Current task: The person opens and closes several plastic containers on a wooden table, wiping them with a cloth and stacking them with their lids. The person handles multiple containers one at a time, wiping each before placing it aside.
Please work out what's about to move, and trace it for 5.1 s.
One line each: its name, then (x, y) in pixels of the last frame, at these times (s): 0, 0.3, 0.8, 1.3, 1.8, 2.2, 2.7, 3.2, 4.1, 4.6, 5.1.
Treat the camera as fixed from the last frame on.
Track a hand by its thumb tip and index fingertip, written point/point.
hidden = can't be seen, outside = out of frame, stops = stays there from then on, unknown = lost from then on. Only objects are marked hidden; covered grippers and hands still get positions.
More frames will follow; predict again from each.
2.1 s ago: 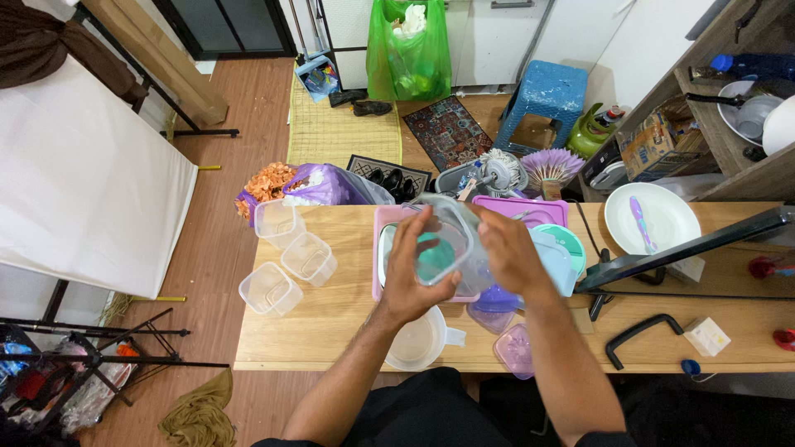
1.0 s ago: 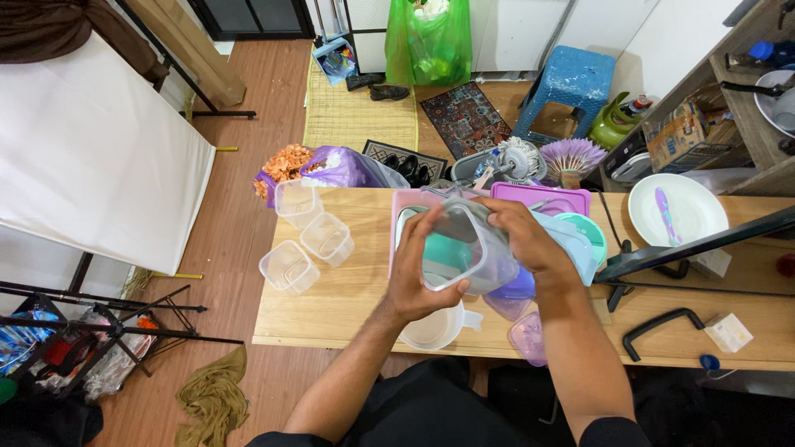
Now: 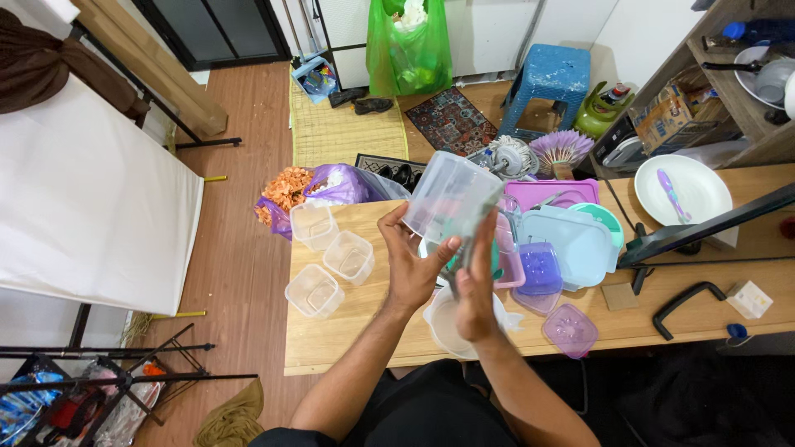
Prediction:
clear plastic container: (450, 201) (439, 208) (438, 224) (470, 224) (495, 240) (490, 221) (502, 220) (475, 229) (460, 227) (461, 233) (500, 247)
grey-green cloth: (479, 230) (472, 189) (460, 198) (491, 207) (521, 210) (531, 243) (524, 234) (509, 242) (512, 246) (492, 258) (546, 260)
left hand: (456, 240)/(409, 206) (450, 244)/(409, 210) (453, 248)/(405, 198) (476, 256)/(456, 203) (495, 276)/(483, 212) (491, 249)/(476, 196) (517, 268)/(500, 222) (467, 221)/(439, 193) (416, 228)/(424, 192) (456, 237)/(435, 190) (481, 288)/(507, 245)
right hand: (463, 267)/(488, 214) (460, 248)/(458, 197) (467, 223)/(465, 193) (492, 225)/(493, 196) (520, 222)/(524, 199) (529, 243)/(518, 224) (529, 238)/(529, 222) (511, 263)/(508, 242) (497, 262)/(503, 248) (487, 265)/(483, 252) (560, 244)/(538, 237)

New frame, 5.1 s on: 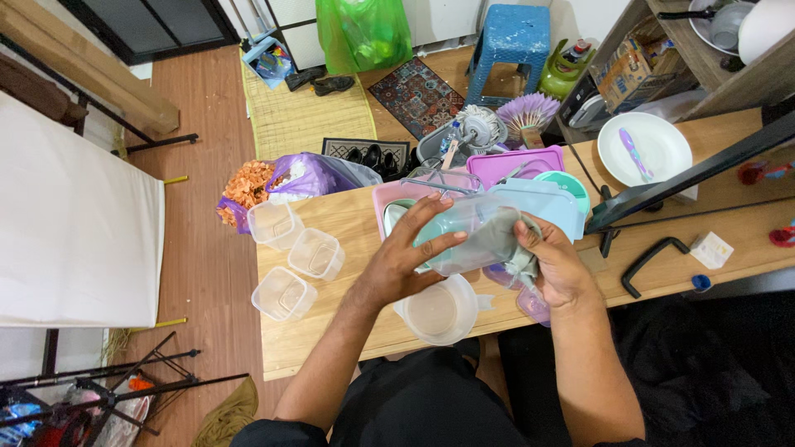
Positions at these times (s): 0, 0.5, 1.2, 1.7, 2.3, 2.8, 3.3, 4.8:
clear plastic container: (462, 235) (475, 202) (490, 190) (462, 214) (411, 210) (400, 208) (401, 239) (493, 220)
grey-green cloth: (509, 242) (518, 223) (549, 187) (478, 171) (459, 195) (426, 238) (440, 249) (546, 194)
left hand: (447, 278)/(465, 234) (469, 199)/(440, 164) (487, 219)/(437, 172) (485, 245)/(437, 191) (425, 234)/(386, 200) (393, 232)/(398, 209) (364, 244)/(372, 198) (492, 271)/(457, 208)
right hand: (521, 225)/(500, 220) (507, 245)/(501, 223) (537, 187)/(533, 170) (470, 217)/(445, 195) (439, 237)/(441, 197) (425, 235)/(435, 186) (433, 259)/(433, 216) (557, 220)/(549, 178)

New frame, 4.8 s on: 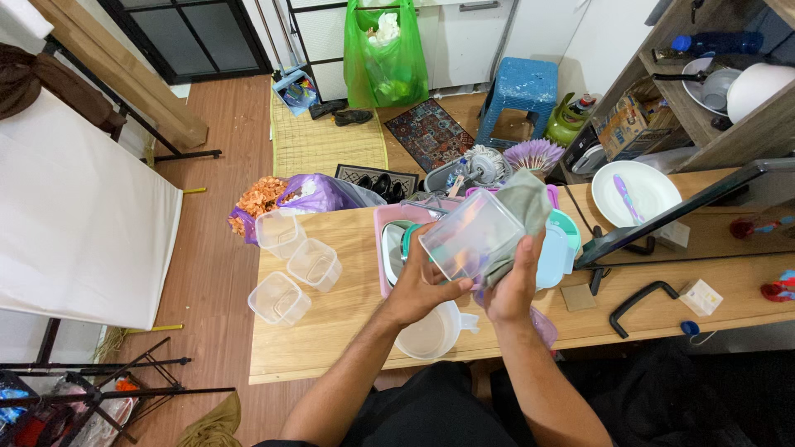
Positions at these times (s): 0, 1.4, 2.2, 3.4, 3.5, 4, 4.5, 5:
clear plastic container: (472, 238) (460, 242) (470, 246) (442, 241) (450, 251) (444, 218) (430, 225) (425, 224)
grey-green cloth: (522, 217) (503, 227) (506, 218) (461, 182) (454, 192) (484, 232) (471, 234) (460, 209)
left hand: (467, 285)/(441, 226) (462, 279)/(440, 219) (470, 290)/(443, 219) (460, 270)/(428, 215) (467, 282)/(444, 217) (452, 257)/(410, 200) (422, 244)/(410, 222) (436, 250)/(425, 213)
right hand: (528, 241)/(527, 204) (517, 233)/(491, 219) (524, 232)/(496, 206) (453, 247)/(441, 209) (470, 228)/(453, 199) (486, 227)/(467, 201) (475, 233)/(456, 207) (463, 233)/(467, 211)

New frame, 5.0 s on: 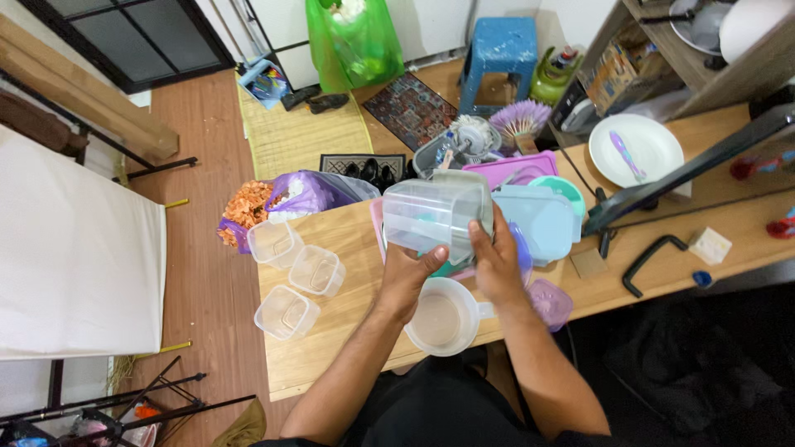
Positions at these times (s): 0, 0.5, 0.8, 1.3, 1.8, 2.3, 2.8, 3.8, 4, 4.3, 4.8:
clear plastic container: (431, 220) (440, 217) (445, 213) (461, 199) (483, 206) (481, 220) (478, 221) (444, 230) (426, 232) (400, 236) (376, 239)
grey-green cloth: (470, 205) (490, 203) (484, 237) (533, 212) (551, 224) (553, 233) stops
purple square lid: (519, 248) (519, 248) (519, 248) (519, 248) (519, 248) (519, 248) (521, 247) (478, 211) (458, 216) (429, 222) (395, 226)
left hand: (448, 249)/(428, 207) (446, 253)/(401, 189) (460, 244)/(404, 198) (482, 227)/(421, 194) (499, 236)/(437, 206) (482, 252)/(437, 211) (473, 254)/(437, 210) (448, 257)/(402, 209) (429, 262)/(386, 214) (406, 266)/(365, 216) (377, 269)/(348, 218)
right hand: (472, 224)/(472, 199) (487, 201)/(480, 195) (492, 210)/(478, 202) (566, 205)/(550, 196) (574, 223)/(579, 201) (530, 275)/(503, 224) (535, 271)/(515, 220) (483, 260)/(470, 174) (463, 266)/(449, 182) (436, 270)/(425, 187) (398, 271)/(393, 190)

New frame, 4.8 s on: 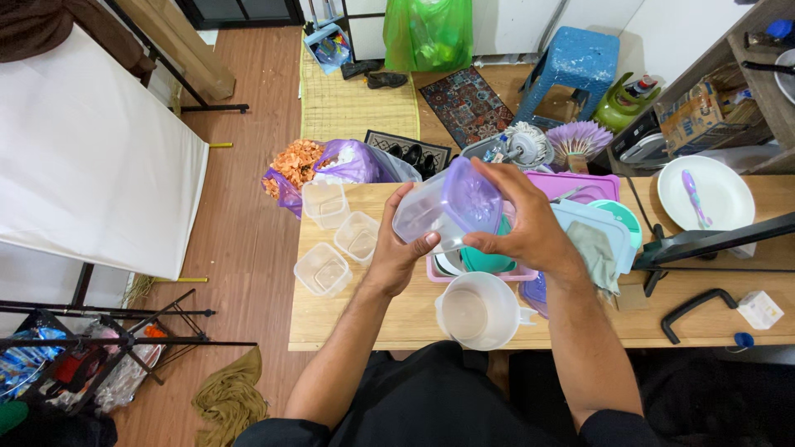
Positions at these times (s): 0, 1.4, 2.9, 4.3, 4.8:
clear plastic container: (443, 207) (410, 243) (389, 203) (397, 193) (397, 193)
purple square lid: (473, 197) (412, 240) (389, 194) (396, 185) (396, 185)
left hand: (437, 238)/(412, 184) (387, 209)/(395, 199) (381, 219)/(372, 195) (568, 262)/(560, 233) (533, 253)/(518, 227)
right hand: (466, 242)/(475, 162) (424, 250)/(432, 204) (391, 224)/(395, 168) (610, 268)/(634, 252) (600, 249)/(616, 233)

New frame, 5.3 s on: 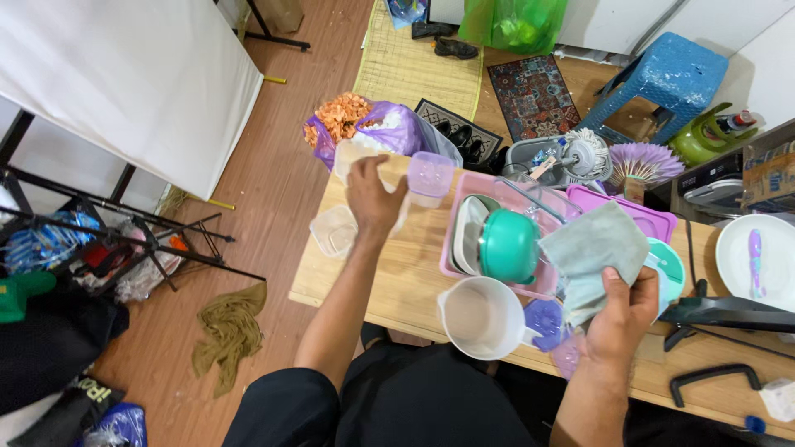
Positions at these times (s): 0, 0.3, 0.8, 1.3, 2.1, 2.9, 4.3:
grey-green cloth: (594, 255) (540, 255) (524, 234) (544, 249) (645, 260) (580, 270) (521, 223)
clear plastic container: (353, 159) (362, 154) (417, 152) (508, 244) (577, 256) (545, 245) (470, 212)
left hand: (409, 174)/(385, 148) (385, 163)/(330, 117) (424, 174)/(379, 101) (515, 289)/(505, 187) (637, 312)/(577, 236) (555, 294)/(507, 203) (450, 250)/(447, 186)
right hand: (609, 269)/(619, 265) (549, 267)/(559, 255) (517, 246)/(549, 226) (573, 243)/(543, 211) (670, 324)/(697, 280) (645, 307)/(583, 248) (517, 249)/(499, 229)

